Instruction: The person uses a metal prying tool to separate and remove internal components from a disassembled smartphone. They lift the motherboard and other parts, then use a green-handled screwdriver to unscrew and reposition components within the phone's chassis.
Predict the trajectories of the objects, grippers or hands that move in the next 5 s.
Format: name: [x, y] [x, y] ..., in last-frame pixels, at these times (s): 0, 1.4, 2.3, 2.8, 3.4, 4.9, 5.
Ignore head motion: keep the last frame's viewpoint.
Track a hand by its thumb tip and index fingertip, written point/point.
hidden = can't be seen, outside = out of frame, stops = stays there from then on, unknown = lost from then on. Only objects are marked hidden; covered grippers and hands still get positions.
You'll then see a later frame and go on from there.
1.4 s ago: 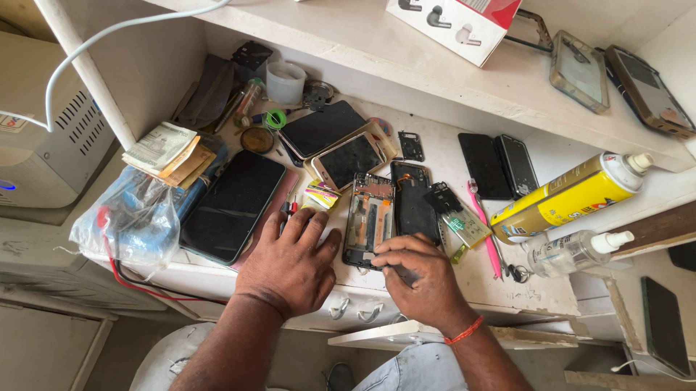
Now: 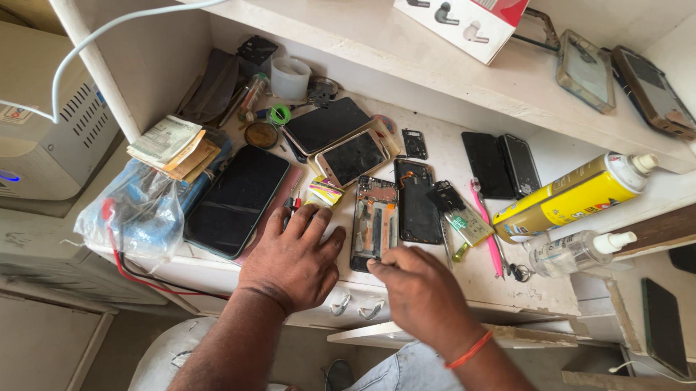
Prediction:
left hand: [334, 267]/[339, 229] [352, 265]/[344, 248] [356, 264]/[359, 230] [355, 264]/[352, 234] [357, 265]/[339, 250] [354, 272]/[339, 251] [353, 272]/[340, 251]
right hand: [387, 278]/[371, 267] [404, 314]/[404, 278] [391, 287]/[387, 269] [402, 288]/[402, 267] [397, 277]/[399, 258] [395, 268]/[396, 268] [388, 266]/[389, 265]

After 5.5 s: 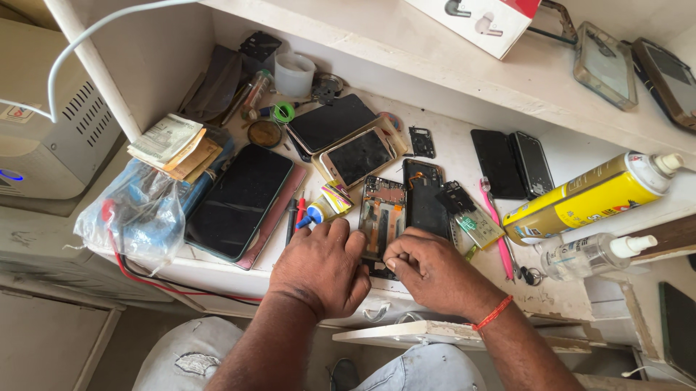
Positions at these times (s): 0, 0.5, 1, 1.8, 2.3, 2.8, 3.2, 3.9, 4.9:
green-handled screwdriver: [471, 252] [471, 252] [471, 252] [471, 252] [471, 252] [468, 255] [473, 258] [484, 267] [452, 229]
right hand: [390, 264]/[392, 263] [391, 264]/[392, 263] [391, 261]/[397, 264] [390, 259]/[394, 264] [389, 258]/[393, 264] [471, 252]/[477, 257] [463, 252]/[476, 255] [514, 254]/[506, 255] [407, 243]/[467, 201]

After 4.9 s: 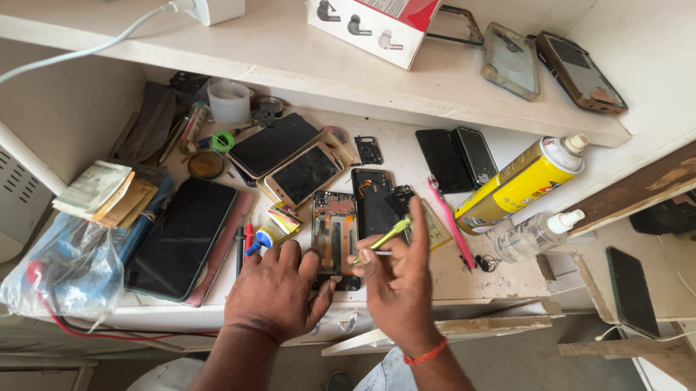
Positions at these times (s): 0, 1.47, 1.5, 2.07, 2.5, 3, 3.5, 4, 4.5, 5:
green-handled screwdriver: [389, 235] [377, 246] [375, 246] [362, 249] [363, 246] [366, 244] [373, 244] [356, 248] [352, 251] [359, 254]
right hand: [365, 250]/[416, 201] [359, 262]/[392, 216] [358, 262]/[388, 217] [356, 264]/[364, 222] [361, 254]/[360, 223] [353, 252]/[360, 232] [356, 253]/[370, 228] [341, 253]/[338, 217] [346, 254]/[341, 220] [339, 262]/[345, 219]

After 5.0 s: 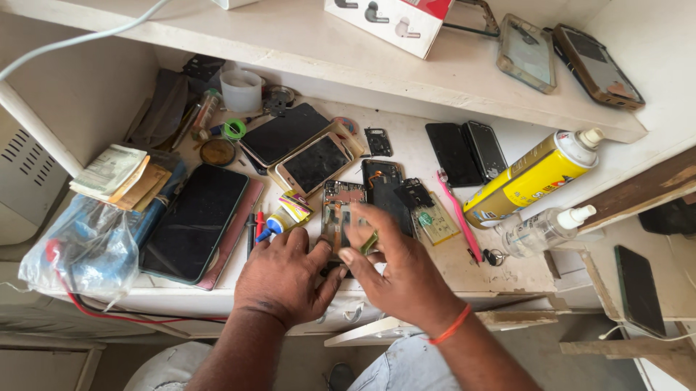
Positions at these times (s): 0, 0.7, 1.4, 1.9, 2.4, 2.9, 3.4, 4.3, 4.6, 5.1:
green-handled screwdriver: [368, 244] [365, 240] [451, 199] [397, 199] [403, 197] [371, 267] [374, 267] [374, 282] [368, 283] [379, 261]
right hand: [347, 252]/[354, 210] [362, 244]/[357, 219] [434, 197]/[448, 170] [392, 204]/[391, 202] [391, 203]/[389, 199] [358, 272]/[357, 267] [363, 273]/[358, 265] [363, 286]/[359, 277] [358, 288]/[356, 280] [370, 265]/[367, 259]

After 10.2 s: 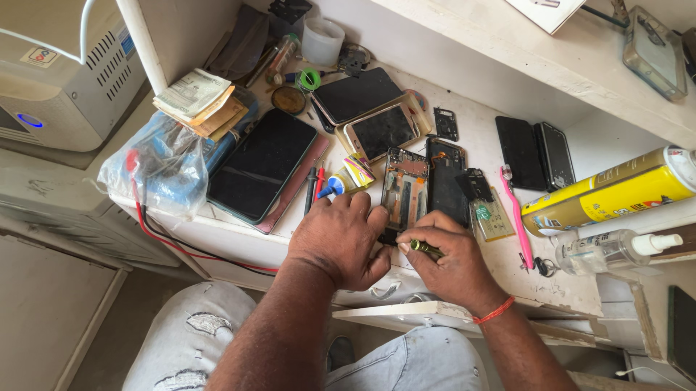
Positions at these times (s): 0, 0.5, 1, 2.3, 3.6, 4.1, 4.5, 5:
green-handled screwdriver: [423, 248] [425, 240] [423, 238] [475, 230] [439, 220] [440, 222] [439, 223] [433, 226]
right hand: [403, 248]/[401, 239] [403, 245]/[401, 238] [403, 240]/[402, 236] [480, 223]/[481, 203] [442, 216]/[470, 189] [443, 216]/[472, 190] [438, 219]/[467, 191] [414, 229]/[445, 200]

